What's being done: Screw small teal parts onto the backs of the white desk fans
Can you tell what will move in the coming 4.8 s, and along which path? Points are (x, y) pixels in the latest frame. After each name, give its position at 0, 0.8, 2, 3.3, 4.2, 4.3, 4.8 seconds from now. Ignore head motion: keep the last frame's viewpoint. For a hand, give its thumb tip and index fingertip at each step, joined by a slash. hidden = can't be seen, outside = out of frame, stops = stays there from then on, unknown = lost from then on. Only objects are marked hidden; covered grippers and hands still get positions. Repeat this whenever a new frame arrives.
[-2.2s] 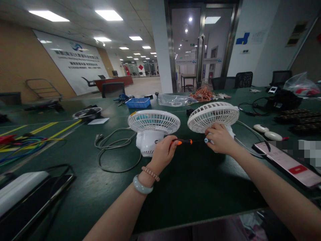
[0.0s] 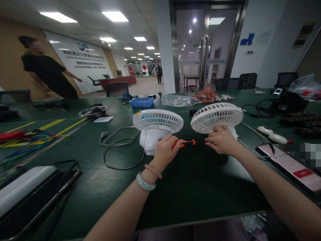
orange and black screwdriver: (187, 143) (187, 146) (179, 155) stops
white desk fan with cream grille: (217, 123) (217, 124) (219, 128) (215, 130) (215, 130) (218, 130) (223, 129)
left hand: (180, 142)/(179, 144) (186, 151)/(182, 146) (210, 148)/(199, 141) (214, 153)/(216, 139) (212, 150)/(216, 140) (213, 149)/(215, 142) (212, 146)/(214, 145)
right hand: (207, 144)/(206, 142) (207, 143)/(206, 142) (236, 135)/(236, 133) (232, 137)/(238, 132) (231, 138)/(238, 131) (232, 137)/(240, 132) (237, 137)/(240, 137)

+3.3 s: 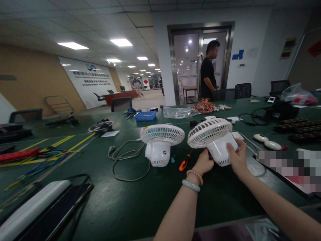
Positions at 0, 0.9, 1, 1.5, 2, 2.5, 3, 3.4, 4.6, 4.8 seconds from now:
white desk fan with cream grille: (215, 139) (215, 139) (217, 139) (221, 138) (226, 138) stops
small dark teal knob: (173, 160) (173, 160) (173, 160) (173, 160) (173, 160) (173, 160) (173, 162) (174, 164) (170, 151) (169, 152)
left hand: (216, 160)/(216, 148) (214, 158)/(216, 148) (214, 157)/(216, 151) (213, 154)/(215, 154) (213, 154)/(216, 145) (161, 152)/(151, 142) (166, 152)/(150, 143) stops
right hand: (230, 145)/(235, 140) (229, 146)/(235, 139) (230, 145)/(237, 140) (235, 144)/(239, 144) (242, 146)/(244, 149) (210, 151)/(210, 150) (176, 164)/(172, 159) (177, 165)/(173, 163) (174, 156)/(167, 152) (173, 156)/(167, 151)

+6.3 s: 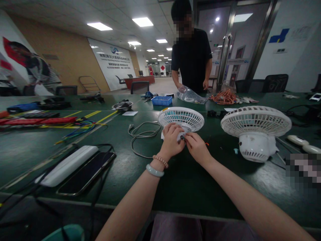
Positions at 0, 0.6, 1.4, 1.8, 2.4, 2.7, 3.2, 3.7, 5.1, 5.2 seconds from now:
orange and black screwdriver: (207, 144) (207, 144) (207, 144) (207, 144) (207, 144) (207, 144) (207, 144) (205, 151) (213, 137) (213, 136)
right hand: (187, 141)/(182, 138) (191, 146)/(188, 141) (195, 147)/(190, 151) (192, 138)/(188, 139) (189, 139)/(187, 138) (190, 141)/(186, 139) (190, 149)/(185, 137) (200, 158)/(201, 152) (226, 129)/(215, 134) (227, 129)/(215, 134)

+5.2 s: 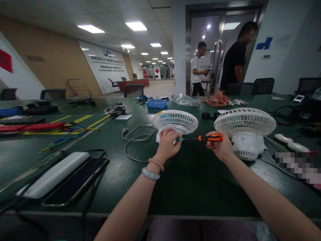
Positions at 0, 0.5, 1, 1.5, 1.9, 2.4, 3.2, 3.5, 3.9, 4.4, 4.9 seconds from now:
orange and black screwdriver: (207, 138) (206, 138) (206, 136) (206, 134) stops
right hand: (219, 131)/(209, 136) (220, 130)/(208, 136) (217, 132)/(214, 130) (217, 132)/(212, 131) (216, 129)/(211, 129) (216, 128)/(210, 128) (218, 128)/(212, 129) (217, 127)/(211, 131) (217, 127)/(211, 129) stops

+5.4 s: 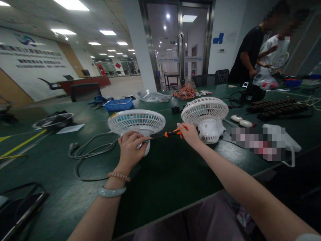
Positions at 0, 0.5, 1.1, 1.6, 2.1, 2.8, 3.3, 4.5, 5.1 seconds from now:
orange and black screwdriver: (172, 133) (173, 148) (181, 154) (181, 154) (181, 154) (181, 154) (180, 154) (173, 135) (172, 135)
right hand: (178, 124)/(179, 133) (175, 152)/(178, 153) (232, 143)/(236, 140) (229, 143)/(230, 142) (241, 139)/(238, 139) (242, 140)/(239, 139) (185, 160)/(186, 148) (174, 138)/(175, 135) (178, 136)/(177, 127)

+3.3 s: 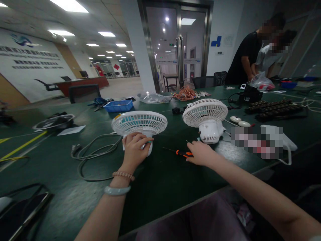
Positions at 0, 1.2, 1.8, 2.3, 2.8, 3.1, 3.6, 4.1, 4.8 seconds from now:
orange and black screwdriver: (183, 153) (176, 135) stops
right hand: (187, 159)/(188, 148) (177, 138)/(177, 135) (181, 136)/(179, 128) (185, 130)/(183, 128) (183, 126)/(181, 131) (183, 129)/(181, 130) (183, 127)/(181, 131) (184, 130)/(181, 128) (184, 128)/(180, 128)

